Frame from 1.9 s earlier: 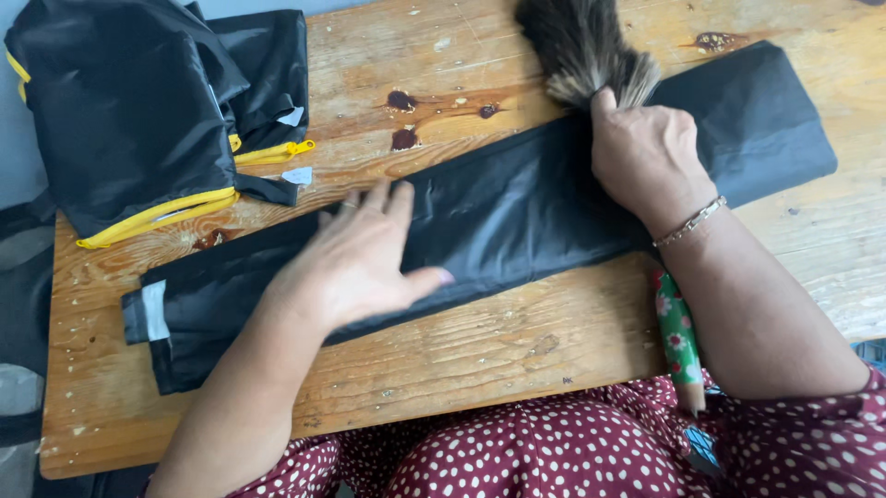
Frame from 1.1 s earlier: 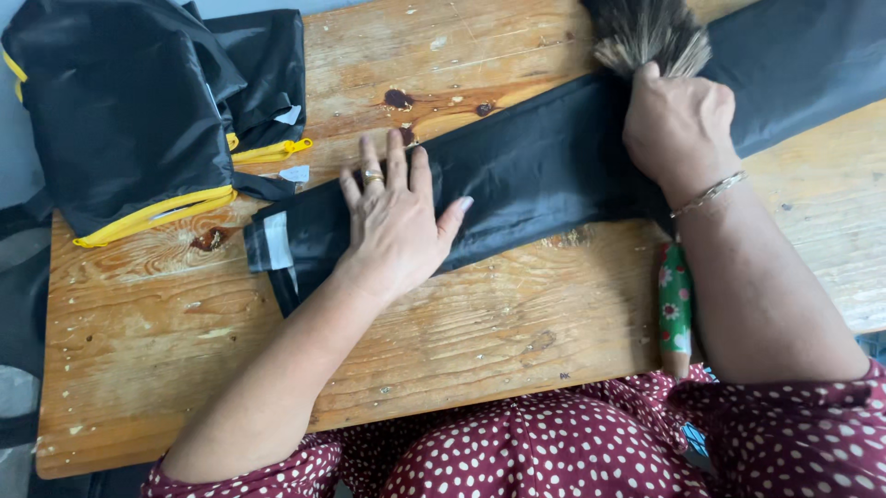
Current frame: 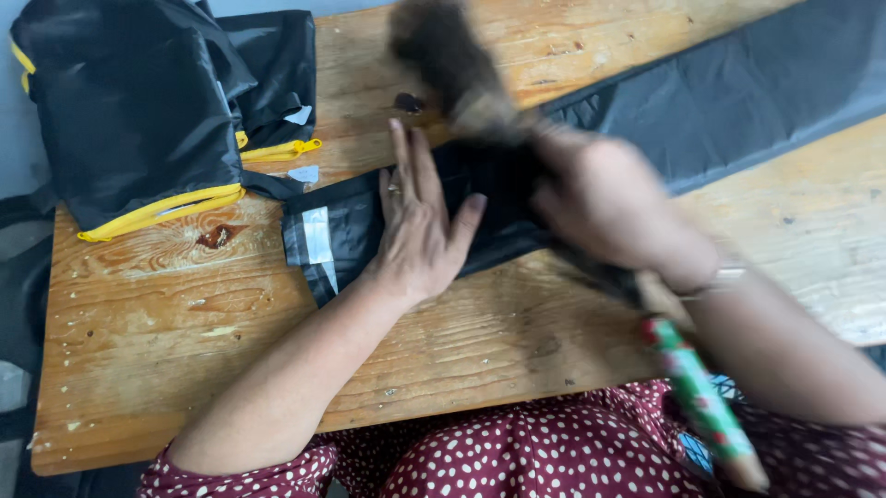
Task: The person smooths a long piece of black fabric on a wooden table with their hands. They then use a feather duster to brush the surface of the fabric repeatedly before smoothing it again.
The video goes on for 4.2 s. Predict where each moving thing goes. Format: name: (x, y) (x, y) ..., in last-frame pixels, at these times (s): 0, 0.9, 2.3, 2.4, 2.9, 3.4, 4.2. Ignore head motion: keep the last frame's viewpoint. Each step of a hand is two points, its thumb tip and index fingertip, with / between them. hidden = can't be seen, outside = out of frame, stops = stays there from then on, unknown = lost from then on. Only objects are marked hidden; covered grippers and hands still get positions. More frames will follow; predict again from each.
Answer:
long folded black fabric: (630, 142) (610, 207) (613, 197) (613, 197) (613, 197) (606, 204) (605, 193)
feather duster with green floral handle: (561, 221) (549, 109) (559, 112) stops
left hand: (483, 196)/(420, 128) (497, 273)/(450, 191) (479, 269)/(448, 194) (490, 289)/(467, 187) (477, 279)/(436, 196) (426, 223)/(416, 213) (417, 203)/(401, 208)
right hand: (537, 190)/(530, 158) (562, 123)/(504, 86) (441, 253)/(442, 146) (425, 294)/(425, 194) (616, 219)/(629, 147) (473, 245)/(458, 200) (440, 256)/(441, 179)

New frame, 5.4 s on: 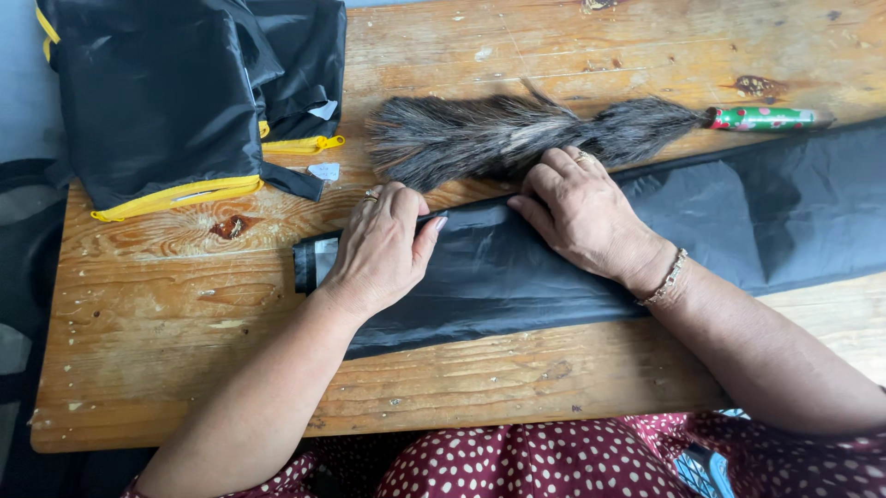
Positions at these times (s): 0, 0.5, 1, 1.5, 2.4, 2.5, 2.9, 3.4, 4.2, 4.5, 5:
long folded black fabric: (658, 235) (658, 233) (658, 237) (672, 238) (649, 238) (645, 239) (636, 247) (653, 253) (645, 256) (640, 259) (612, 251)
left hand: (440, 220)/(423, 213) (428, 213)/(418, 215) (428, 217)/(421, 218) (435, 217)/(422, 214) (455, 232)/(434, 222) (455, 230)/(435, 224) (444, 225)/(425, 220) (446, 221)/(425, 218) (444, 222)/(423, 216) (446, 222)/(425, 214) (529, 296)/(521, 230)
right hand: (511, 203)/(530, 194) (455, 292)/(461, 218) (644, 242)/(683, 166) (501, 244)/(504, 195) (532, 220)/(545, 194) (535, 217)/(544, 199) (532, 212)/(544, 200) (530, 208)/(542, 197) (529, 204)/(550, 168) (473, 294)/(468, 220) (523, 230)/(530, 171)

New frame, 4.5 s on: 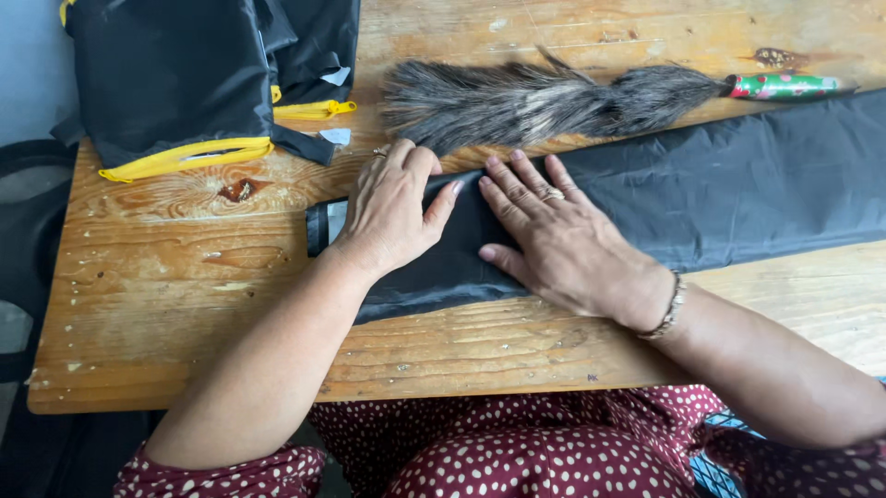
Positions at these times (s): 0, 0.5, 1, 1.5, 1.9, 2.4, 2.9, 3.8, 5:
long folded black fabric: (662, 203) (635, 204) (646, 206) (646, 214) (611, 221) (533, 244) (496, 256) (453, 253) (433, 253)
left hand: (456, 184)/(436, 177) (543, 254)/(535, 186) (489, 266)/(445, 177) (553, 246)/(505, 168) (512, 265)/(472, 182) (496, 257)/(454, 178) (490, 282)/(461, 195) (535, 245)/(534, 170) (537, 228)/(536, 167)
right hand: (483, 255)/(480, 180) (535, 194)/(543, 135) (523, 203)/(536, 138) (507, 207)/(530, 141) (505, 219)/(530, 142) (493, 224)/(526, 149) (526, 225)/(543, 155) (589, 210)/(616, 136) (679, 172)/(698, 137)

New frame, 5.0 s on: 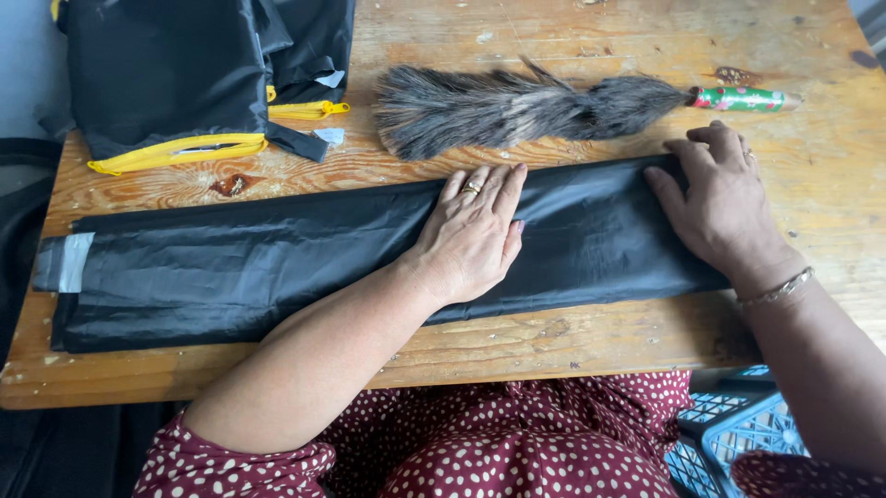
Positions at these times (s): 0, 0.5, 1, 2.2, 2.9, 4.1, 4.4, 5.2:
long folded black fabric: (422, 250) (405, 259) (407, 255) (376, 272) (355, 265) (392, 262) (419, 257) (466, 242)
left hand: (522, 225)/(521, 167) (507, 233)/(497, 164) (549, 259)/(540, 183) (503, 277)/(487, 193) (620, 274)/(578, 186) (488, 238)/(447, 172) (490, 232)/(461, 168) (463, 224)/(427, 163)
right hand: (652, 176)/(669, 144) (605, 176)/(629, 173) (601, 164)/(643, 163) (565, 255)/(582, 175) (591, 243)/(621, 172) (551, 251)/(585, 158) (509, 289)/(510, 201) (515, 269)/(519, 186)

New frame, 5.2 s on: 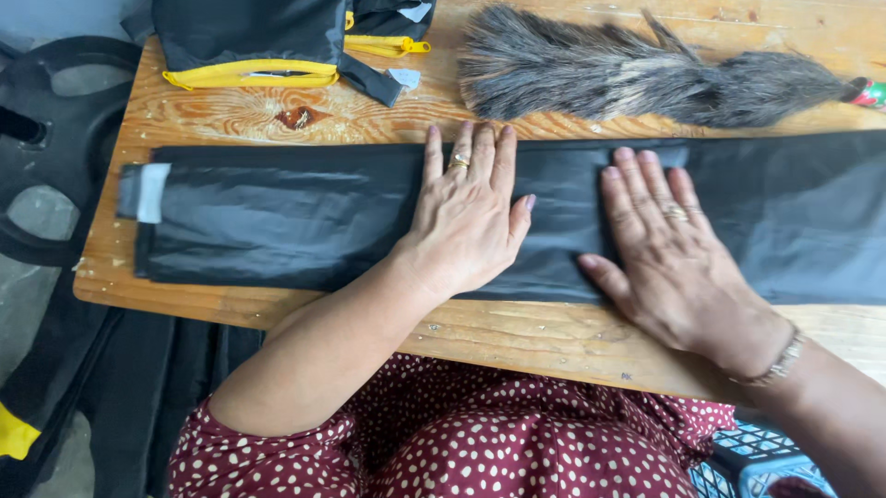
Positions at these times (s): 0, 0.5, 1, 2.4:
long folded black fabric: (533, 221) (684, 235) (790, 259) (802, 260)
left hand: (533, 201)/(507, 127) (544, 207)/(520, 139) (535, 194)/(505, 124) (567, 238)/(563, 165)
right hand: (582, 261)/(607, 170) (595, 273)/(620, 185) (685, 297)/(715, 210) (618, 158)/(642, 152)

